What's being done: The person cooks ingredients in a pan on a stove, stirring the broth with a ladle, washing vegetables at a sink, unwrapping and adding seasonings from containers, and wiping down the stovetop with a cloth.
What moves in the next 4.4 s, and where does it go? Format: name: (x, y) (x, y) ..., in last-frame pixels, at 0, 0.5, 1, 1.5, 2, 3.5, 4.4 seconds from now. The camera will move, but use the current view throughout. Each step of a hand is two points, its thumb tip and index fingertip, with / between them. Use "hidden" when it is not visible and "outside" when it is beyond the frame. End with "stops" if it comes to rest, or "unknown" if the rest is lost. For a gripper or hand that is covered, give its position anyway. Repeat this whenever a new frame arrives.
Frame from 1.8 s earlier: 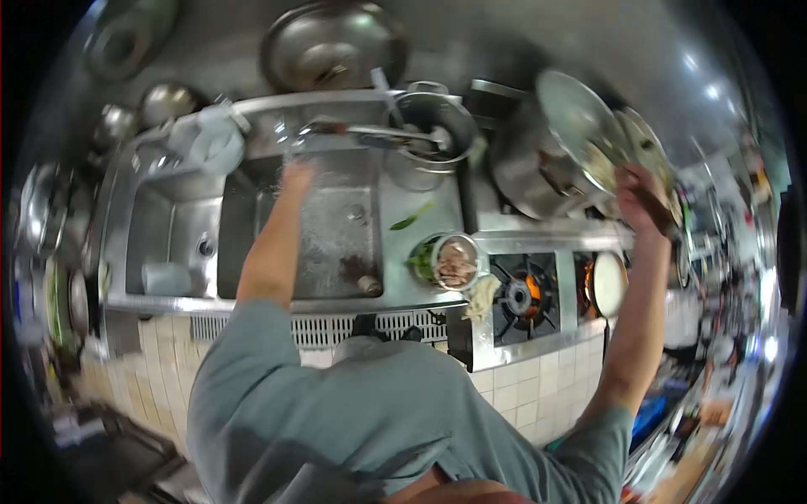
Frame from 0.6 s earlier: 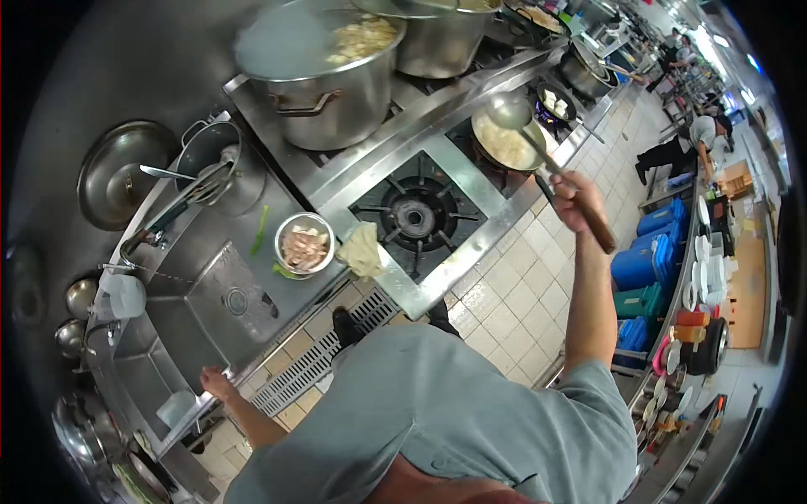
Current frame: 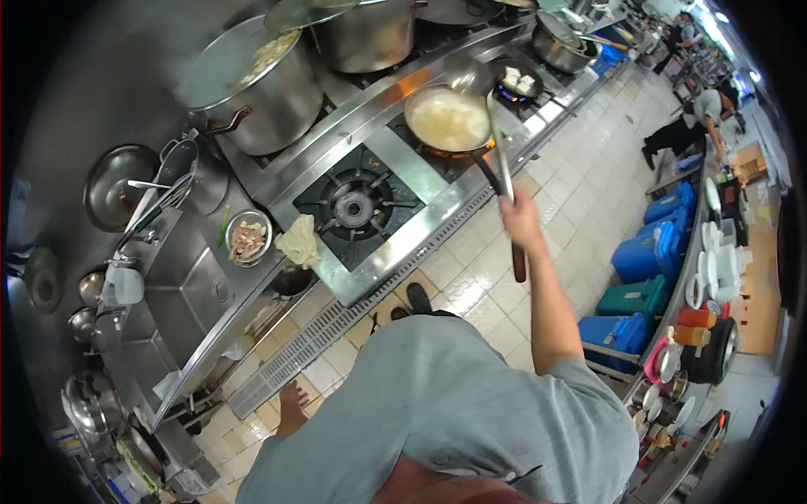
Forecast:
steel ladle with wooden handle: (499, 151) (492, 144) (429, 181) (424, 168) (427, 158) stops
flat mesh skimmer with wooden handle: (580, 37) (580, 37) (580, 37) (580, 37) (580, 37) outside outside
left hand: (287, 374)/(288, 377) (376, 317)/(372, 313) (490, 226)/(482, 226) (450, 225)/(461, 225) (523, 224)/(519, 234) (617, 204)/(612, 211) (614, 181)/(609, 188)
right hand: (501, 200)/(503, 179) (512, 194)/(510, 182) (585, 194)/(571, 178) (617, 115)/(608, 106) (639, 52)/(636, 48) (575, 2)/outside (581, 4)/(580, 5)

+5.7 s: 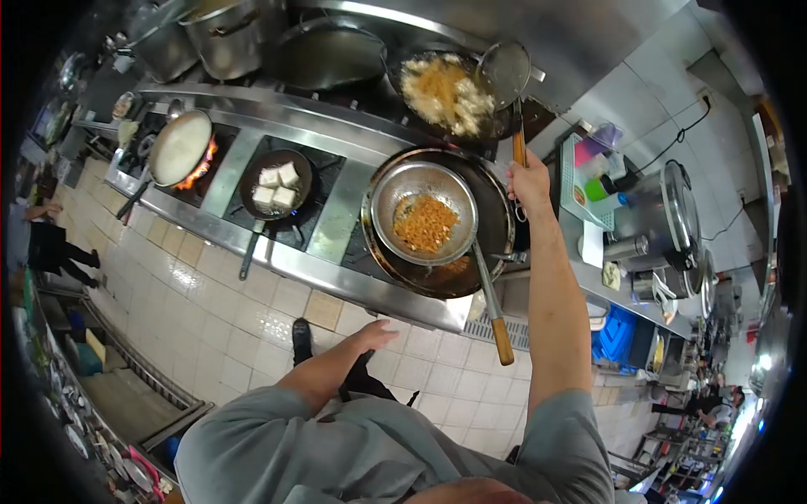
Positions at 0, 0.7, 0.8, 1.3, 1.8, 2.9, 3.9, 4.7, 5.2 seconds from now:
flat mesh skimmer with wooden handle: (516, 98) (523, 103) (517, 102) (454, 95) (441, 89) (504, 144) (519, 132) (534, 129) (501, 226)
left hand: (393, 329)/(390, 323) (243, 415)/(242, 411) (246, 406)/(245, 402) (219, 376)/(219, 374) (220, 401)/(221, 399) (215, 373)/(216, 371) (223, 390)/(222, 386) (216, 368)/(215, 365) (221, 364)/(223, 365)
right hand: (513, 159)/(510, 150) (529, 160)/(525, 153) (522, 164)/(519, 158) (442, 174)/(439, 155) (423, 153)/(432, 138) (498, 253)/(494, 239) (510, 191)/(509, 183) (528, 207)/(525, 196) (465, 394)/(487, 363)

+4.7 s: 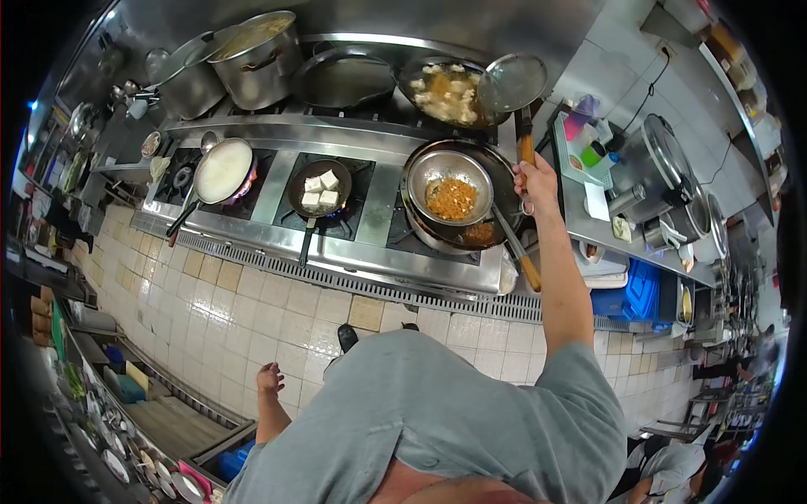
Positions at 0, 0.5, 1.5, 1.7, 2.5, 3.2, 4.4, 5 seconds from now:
steel ladle with wooden handle: (193, 184) (193, 184) (193, 184) (193, 184) (194, 186) (168, 189) (159, 194) (148, 178)
flat mesh skimmer with wooden handle: (521, 110) (511, 186) (461, 217) stops
pale yellow cloth: (158, 166) (158, 166) (158, 166) (158, 166) (158, 166) (158, 166) (169, 146) (213, 149)
left hand: (276, 360)/(274, 359) (281, 357)/(281, 360) (217, 427)/(220, 427) (201, 406)/(206, 405) (174, 230)/(173, 224) (138, 240)/(144, 231) (165, 147)/(165, 145) (208, 152)/(216, 149)
right hand: (523, 158)/(520, 152) (509, 303)/(520, 273) (381, 281)/(390, 267) (278, 291)/(287, 278) (136, 259)/(140, 252) (138, 207)/(144, 198) (143, 213)/(150, 215) (130, 204)/(141, 206)

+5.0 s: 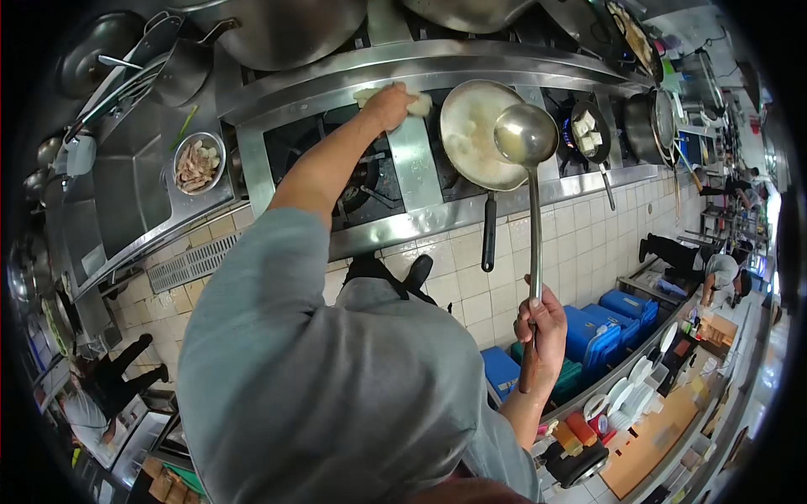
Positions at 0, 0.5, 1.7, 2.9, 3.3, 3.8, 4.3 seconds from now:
steel ladle with wooden handle: (535, 227) (537, 258) (543, 234) (538, 204) (547, 225) (633, 283) (645, 339)
pale yellow cloth: (396, 101) (422, 220) (335, 180) (267, 230) (270, 275) (469, 232) (581, 196)
left hand: (405, 109)/(417, 99) (415, 237)/(423, 219) (350, 197)/(353, 177) (266, 237)/(265, 221) (273, 273)/(277, 267) (474, 246)/(481, 226) (579, 212)/(586, 201)
right hand: (536, 295)/(528, 278) (538, 306)/(531, 290) (542, 285)/(537, 279) (537, 269)/(533, 252) (536, 277)/(544, 256) (609, 325)/(616, 308) (621, 364)/(625, 356)

